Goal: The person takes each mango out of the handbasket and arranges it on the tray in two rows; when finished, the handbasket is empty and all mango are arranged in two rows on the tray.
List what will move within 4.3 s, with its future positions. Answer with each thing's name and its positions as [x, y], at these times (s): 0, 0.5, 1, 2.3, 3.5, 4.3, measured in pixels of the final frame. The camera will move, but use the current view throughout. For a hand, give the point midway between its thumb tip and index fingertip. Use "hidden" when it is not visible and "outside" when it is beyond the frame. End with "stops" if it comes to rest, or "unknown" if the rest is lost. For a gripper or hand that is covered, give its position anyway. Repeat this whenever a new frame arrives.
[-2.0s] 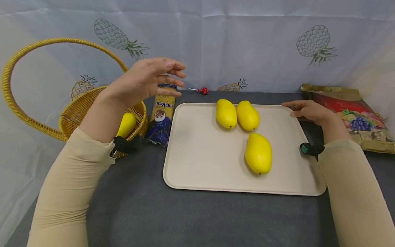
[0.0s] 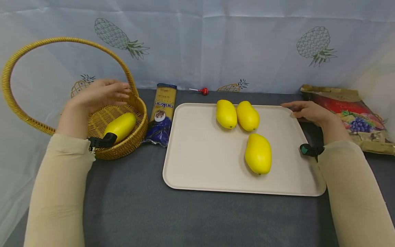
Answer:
yellow mango: [120, 128] [120, 128] [120, 128] [121, 130] [157, 103] [191, 111]
left hand: [125, 84] [127, 98] [127, 108] [124, 119] [154, 88] [189, 95]

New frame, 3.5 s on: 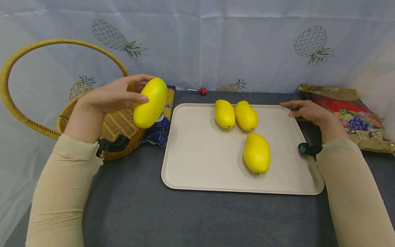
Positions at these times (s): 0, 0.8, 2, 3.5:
yellow mango: [151, 103] [185, 111] [220, 138] [229, 153]
left hand: [152, 89] [187, 96] [220, 124] [232, 142]

